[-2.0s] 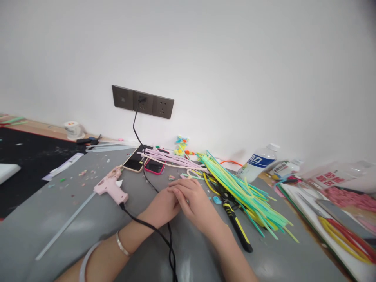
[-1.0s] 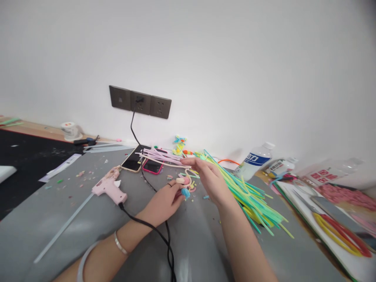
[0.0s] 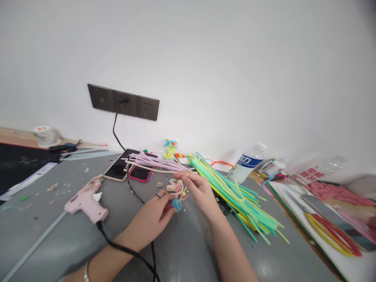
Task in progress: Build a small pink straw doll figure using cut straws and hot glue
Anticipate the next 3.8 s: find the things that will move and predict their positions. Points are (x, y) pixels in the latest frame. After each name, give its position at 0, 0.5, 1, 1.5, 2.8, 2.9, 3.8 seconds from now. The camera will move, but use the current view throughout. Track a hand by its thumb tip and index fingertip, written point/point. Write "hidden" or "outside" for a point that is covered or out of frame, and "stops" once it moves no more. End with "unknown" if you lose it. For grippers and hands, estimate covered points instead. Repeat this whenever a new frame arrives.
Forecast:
small pink doll body with blue top: (176, 204) (176, 206) (179, 212) stops
left hand: (172, 208)/(180, 199) (173, 209)/(179, 204) (175, 216)/(180, 213) stops
right hand: (181, 176)/(173, 178) (182, 175)/(178, 177) (165, 184)/(158, 184) (159, 186)/(160, 188) (163, 179)/(170, 186) (164, 178)/(171, 188) (162, 183)/(165, 189)

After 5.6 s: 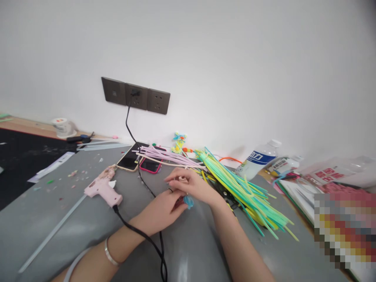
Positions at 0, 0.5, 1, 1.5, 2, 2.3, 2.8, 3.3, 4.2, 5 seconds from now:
small pink doll body with blue top: (187, 201) (187, 202) (187, 201) (182, 188) (179, 181) (181, 178) (182, 181) (181, 180) (183, 204) (181, 209)
yellow and black snips: (230, 201) (230, 201) (230, 201) (230, 201) (230, 201) (230, 201) (230, 201) (230, 201) (231, 213) (210, 231)
left hand: (185, 205)/(187, 203) (185, 206)/(184, 206) (185, 205)/(189, 201) (183, 184)/(186, 183) (180, 178)/(179, 177) (179, 179)/(178, 173) (180, 180)/(178, 175) (179, 181)/(176, 175) (187, 199)/(183, 196) (186, 202)/(180, 202)
right hand: (169, 181)/(165, 182) (162, 189)/(165, 194) (166, 160)/(172, 166) (195, 160)/(189, 162) (179, 185)/(179, 177) (180, 183)/(183, 183) (179, 185)/(186, 188) (178, 186)/(185, 189) (235, 231)/(233, 230) (215, 271)/(210, 264)

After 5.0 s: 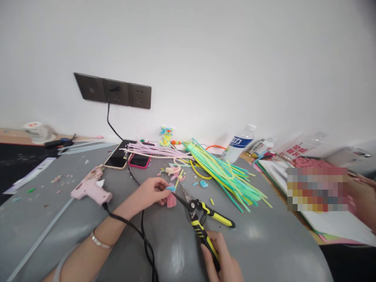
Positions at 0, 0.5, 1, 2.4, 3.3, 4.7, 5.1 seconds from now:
small pink doll body with blue top: (171, 197) (172, 198) (172, 197) (170, 193) (178, 191) stops
yellow and black snips: (199, 213) (198, 213) hidden (215, 204) (222, 193) stops
left hand: (175, 191)/(170, 191) (175, 191)/(170, 192) (176, 191)/(169, 191) (171, 201)/(171, 190) (178, 201)/(179, 181) stops

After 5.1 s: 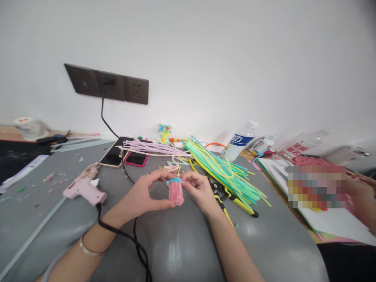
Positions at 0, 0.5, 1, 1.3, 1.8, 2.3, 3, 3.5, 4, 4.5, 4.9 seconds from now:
yellow and black snips: (221, 193) (221, 193) (221, 193) (221, 193) (221, 193) (221, 193) (221, 193) (221, 193) (221, 193) (224, 201) (212, 210)
left hand: (175, 203)/(175, 180) (175, 205)/(177, 183) (176, 205)/(180, 183) (175, 208)/(180, 186) (175, 197)/(176, 171) (171, 192)/(180, 177) (167, 191)/(177, 184) (164, 201)/(178, 198) (163, 200)/(176, 196) (165, 200)/(175, 198) (167, 200)/(175, 197)
right hand: (180, 182)/(181, 183) (183, 183)/(180, 183) (183, 183)/(182, 183) (182, 187)/(180, 185) (184, 181)/(185, 182) (183, 181)/(184, 182) (179, 185)/(180, 186) (179, 193)/(179, 194) (197, 192)/(197, 195) (228, 222)/(227, 221) (218, 237)/(215, 229)

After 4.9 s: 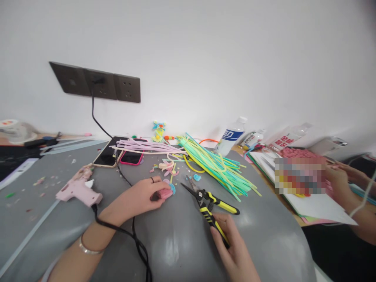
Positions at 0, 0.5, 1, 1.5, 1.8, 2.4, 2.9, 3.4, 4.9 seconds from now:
yellow and black snips: (206, 202) (197, 203) (196, 204) stops
left hand: (163, 196)/(171, 193) (164, 197)/(172, 194) (162, 197)/(171, 192) (161, 197)/(170, 191) (159, 197)/(170, 191) (154, 172)/(151, 180) (153, 172)/(143, 182) (153, 172)/(146, 182) (154, 172)/(148, 182)
right hand: (212, 228)/(209, 221) (205, 229)/(201, 222) (204, 230)/(200, 221) (206, 228)/(202, 223) (206, 226)/(201, 221) (211, 219)/(217, 228) (195, 165)/(191, 165) (176, 167)/(171, 167) (180, 155)/(174, 156)

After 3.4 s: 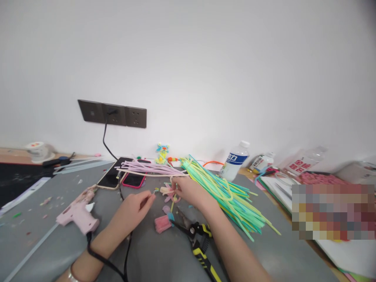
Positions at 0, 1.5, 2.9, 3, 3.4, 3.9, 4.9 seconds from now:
left hand: (154, 196)/(146, 208) (155, 197)/(148, 207) (155, 200)/(149, 212) (156, 200)/(149, 212) (155, 200)/(149, 212) (147, 190)/(152, 181) (147, 187)/(145, 175)
right hand: (178, 192)/(174, 192) (183, 179)/(177, 179) (185, 178)/(184, 178) (186, 176)/(186, 178) (189, 166)/(190, 172) (184, 172)/(184, 178) (183, 175)/(186, 181)

